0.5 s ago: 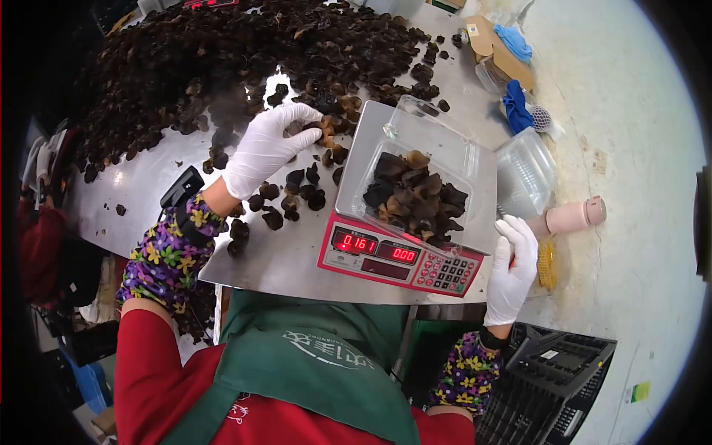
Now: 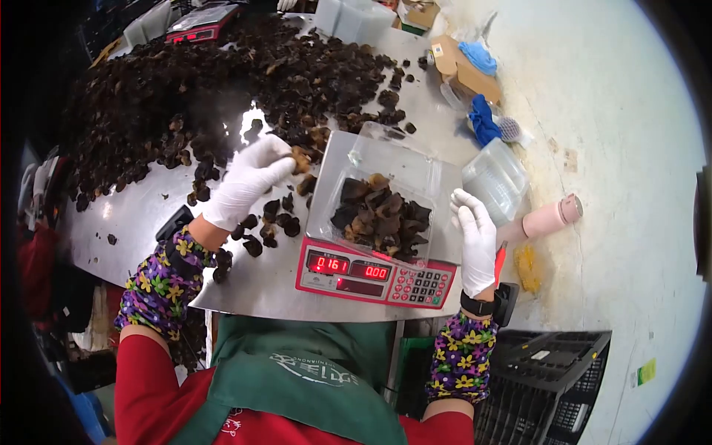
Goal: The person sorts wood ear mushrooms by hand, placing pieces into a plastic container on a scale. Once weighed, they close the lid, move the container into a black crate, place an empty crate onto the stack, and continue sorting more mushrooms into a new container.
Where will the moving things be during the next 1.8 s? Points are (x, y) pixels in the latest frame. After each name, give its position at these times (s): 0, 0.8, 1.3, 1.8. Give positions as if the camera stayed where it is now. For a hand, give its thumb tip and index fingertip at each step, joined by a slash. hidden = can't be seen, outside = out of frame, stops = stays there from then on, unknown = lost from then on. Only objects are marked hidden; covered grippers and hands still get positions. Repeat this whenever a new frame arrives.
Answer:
clear plastic clamshell container of mushrooms: (382, 207) (376, 207) (381, 208) (384, 221)
left hand: (290, 162)/(289, 157) (305, 211)/(310, 200) (331, 210)/(334, 174) (333, 200)/(335, 184)
right hand: (462, 209)/(456, 193) (458, 178)/(446, 173) (460, 176)/(444, 170) (415, 262)/(419, 250)

